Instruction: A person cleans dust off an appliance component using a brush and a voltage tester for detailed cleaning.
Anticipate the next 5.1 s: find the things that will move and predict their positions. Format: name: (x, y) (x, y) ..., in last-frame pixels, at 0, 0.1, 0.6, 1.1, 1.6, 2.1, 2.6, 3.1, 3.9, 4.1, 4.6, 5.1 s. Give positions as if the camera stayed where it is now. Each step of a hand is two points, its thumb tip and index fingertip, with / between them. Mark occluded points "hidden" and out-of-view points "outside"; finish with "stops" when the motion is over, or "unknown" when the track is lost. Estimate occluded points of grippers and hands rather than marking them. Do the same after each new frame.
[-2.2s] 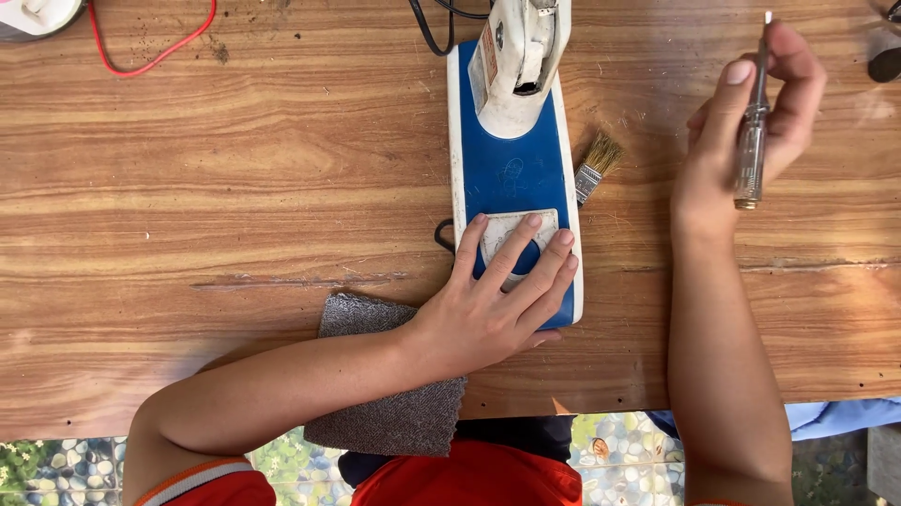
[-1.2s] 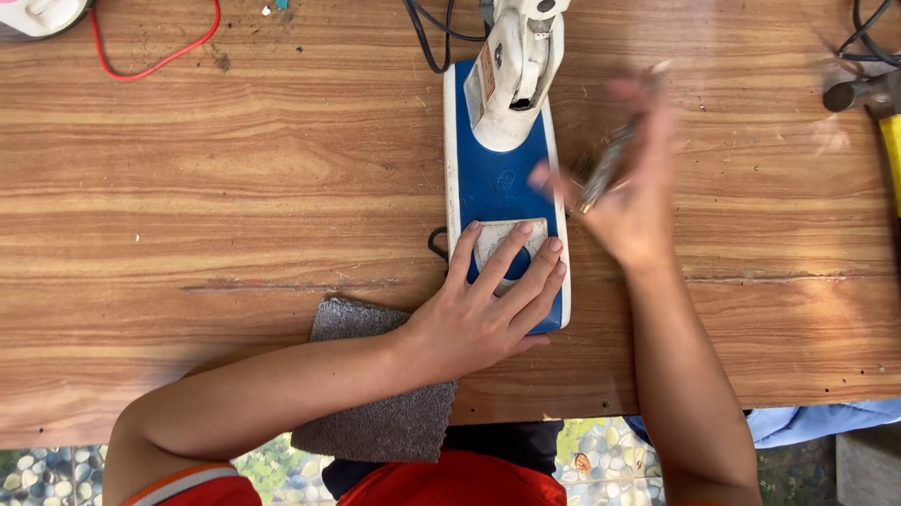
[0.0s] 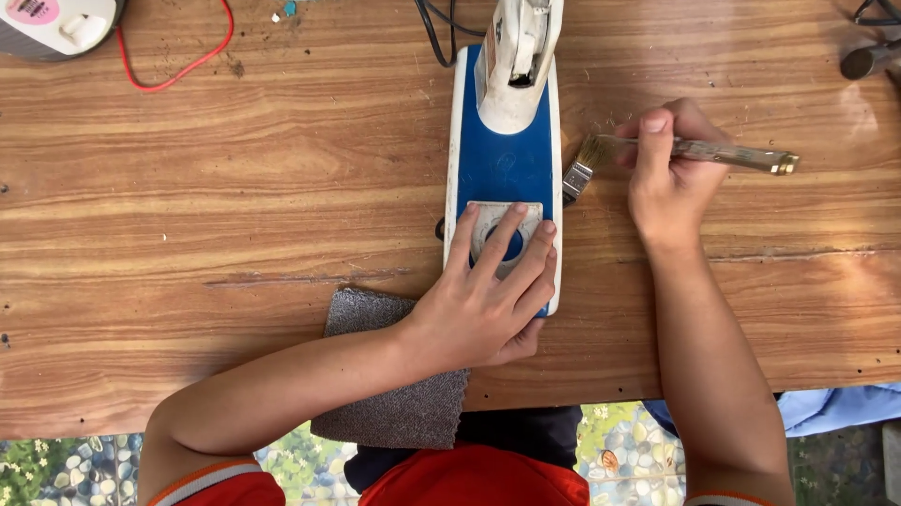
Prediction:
blue and white desk lamp: (505, 157) (496, 161) (470, 158) (444, 155) (436, 154) stops
clear voltage tester screwdriver: (708, 152) (714, 151) (693, 156) (663, 117) (650, 128) (634, 170) (592, 170) (594, 175) (602, 168) (599, 164) (611, 157) (622, 155)
left hand: (538, 313)/(550, 252) (579, 341)/(527, 273) (536, 308)/(532, 308) (527, 266)/(468, 275) (558, 380)/(512, 355) (535, 283)/(489, 286) (533, 281)/(489, 285) (533, 280)/(490, 282) (534, 280)/(488, 285) stops
right hand: (657, 108)/(632, 139) (671, 103)/(646, 133) (668, 101)/(660, 104) (641, 92)/(667, 64) (629, 111)/(652, 74) (597, 144)/(590, 145) (560, 151)/(556, 139) (551, 151)/(553, 153) (563, 128)/(575, 155) (561, 126)/(567, 145) (571, 118)/(584, 145) (585, 108)/(579, 138)

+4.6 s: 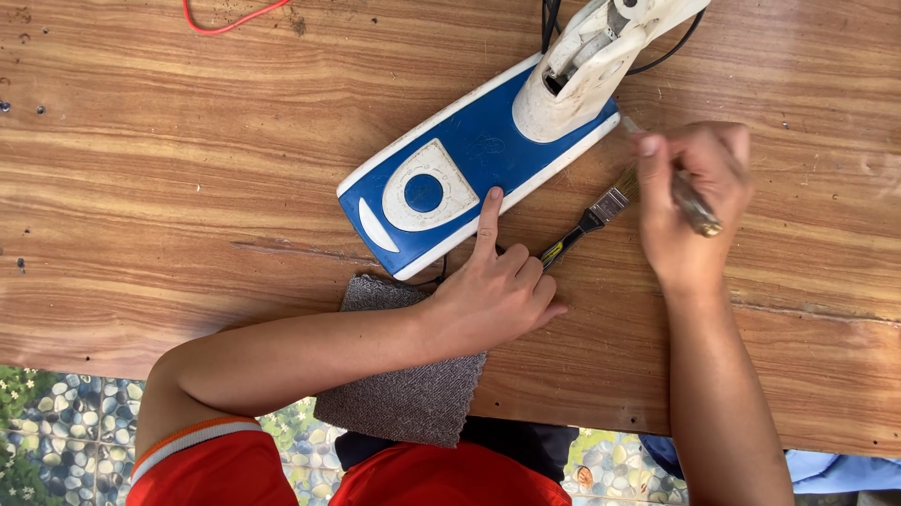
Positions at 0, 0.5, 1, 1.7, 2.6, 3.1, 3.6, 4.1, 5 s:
clear voltage tester screwdriver: (679, 186) (692, 186) (671, 195) (715, 156) (621, 182) (641, 192) (678, 244) (715, 226) (537, 128)
left hand: (568, 298)/(517, 293) (568, 298)/(516, 295) (569, 300)/(517, 295) (568, 302)/(515, 297) (565, 299)/(521, 290) (569, 304)/(524, 298) (581, 388)/(532, 363) (583, 392)/(534, 370) (576, 411)/(545, 376)
right hand: (646, 139)/(649, 168) (665, 131)/(647, 160) (642, 148)/(634, 177) (675, 135)/(693, 148) (578, 184)/(589, 168) (635, 210)/(643, 157) (651, 200)/(677, 214) (709, 207)/(684, 184) (553, 176)/(709, 184)

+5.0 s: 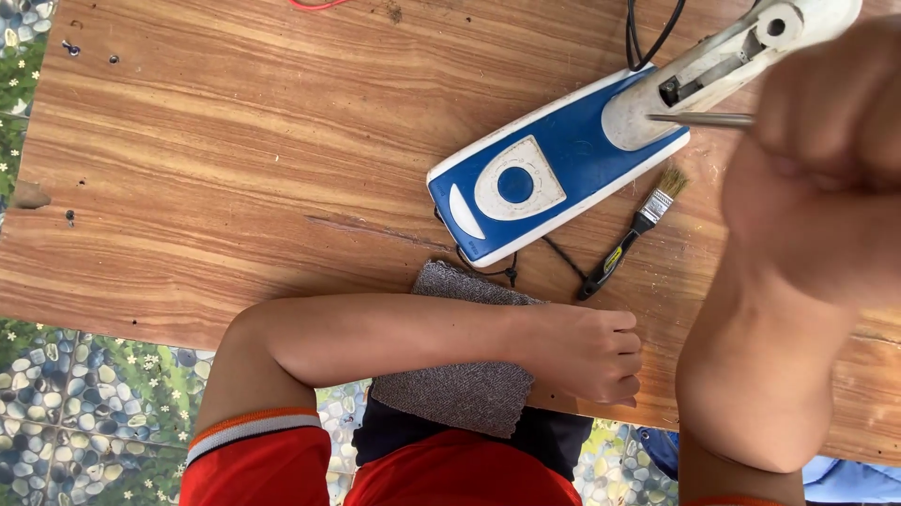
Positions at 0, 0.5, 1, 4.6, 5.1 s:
clear voltage tester screwdriver: (746, 122) (605, 116) (802, 111) (840, 207) (745, 208)
right hand: (830, 154)/(885, 185) (598, 29)/(611, 121) outside outside (702, 197)/(731, 199)

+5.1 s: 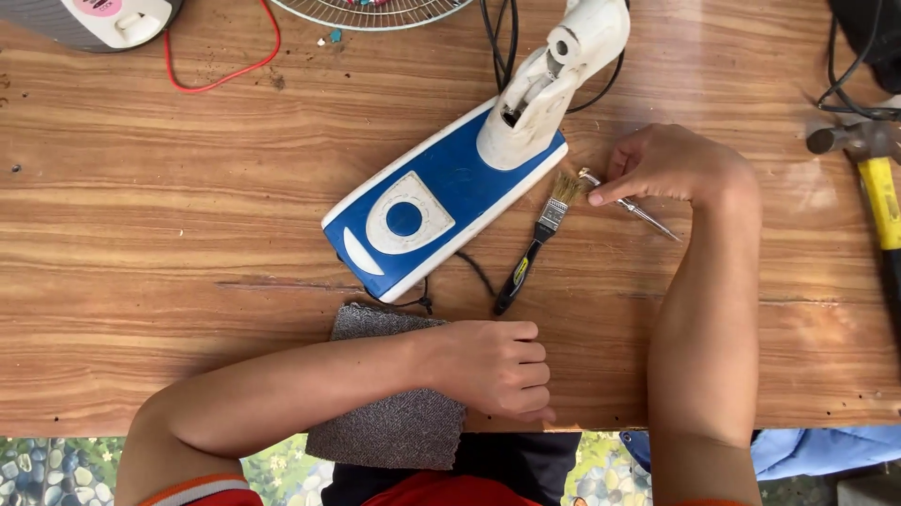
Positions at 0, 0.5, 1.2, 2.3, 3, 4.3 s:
clear voltage tester screwdriver: (628, 205) (766, 90) (680, 136) (612, 187) (615, 178) (617, 172)
left hand: (561, 417)/(513, 389) (560, 412)/(515, 387) (566, 394)/(518, 373) (553, 306)/(510, 316) stops
right hand: (595, 201)/(619, 198) (784, 35)/(787, 54) (668, 88)/(654, 116) (547, 143)/(557, 166) (555, 136)/(551, 172) (561, 132)/(551, 170)

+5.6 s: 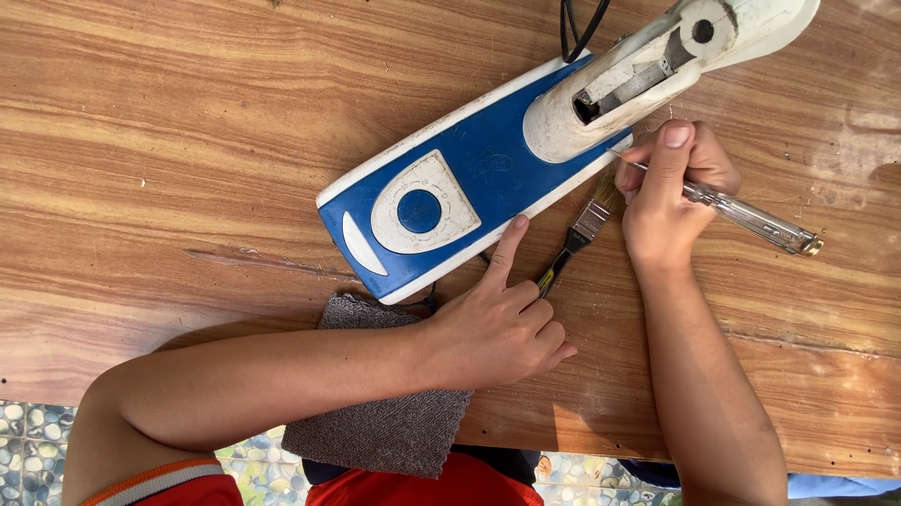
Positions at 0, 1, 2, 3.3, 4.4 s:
clear voltage tester screwdriver: (719, 202) (710, 202) (698, 204) (695, 201) (689, 216)
left hand: (580, 333)/(525, 335) (577, 336)/(524, 337) (579, 335)/(523, 336) (579, 335)/(524, 337) (579, 355)/(533, 345)
right hand: (681, 125)/(635, 161) (651, 127)/(620, 168) (629, 128)/(605, 169) (626, 129)/(602, 167) (622, 139)/(603, 186)

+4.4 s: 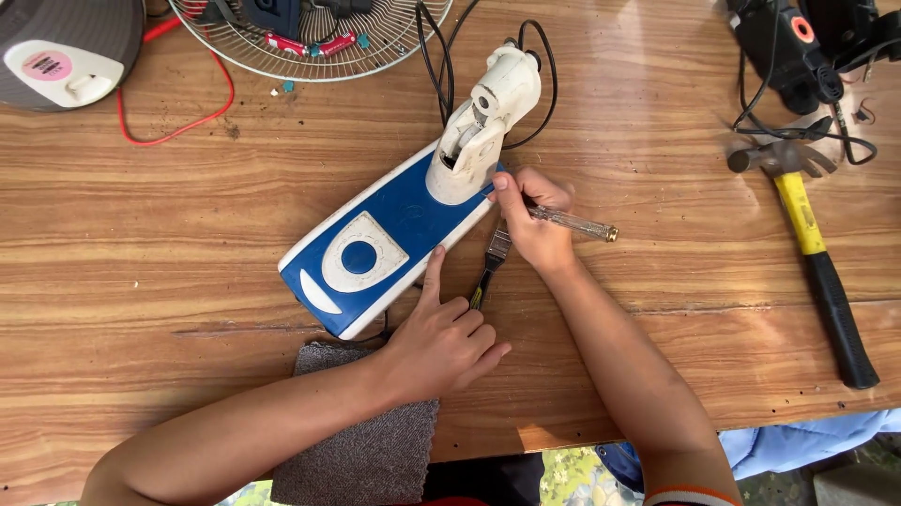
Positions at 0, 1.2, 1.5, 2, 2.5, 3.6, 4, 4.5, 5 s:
clear voltage tester screwdriver: (555, 216) (551, 212) (555, 210) (557, 215) (557, 209) (550, 220) (553, 179) (519, 204) (518, 190)
right hand: (492, 174)/(492, 209) (487, 166)/(495, 196) (491, 165)/(499, 199) (487, 179)/(502, 209) (496, 181)/(514, 210) (491, 180)/(504, 204) (502, 160)/(539, 128) (467, 208)/(531, 143) (474, 198)/(529, 142)

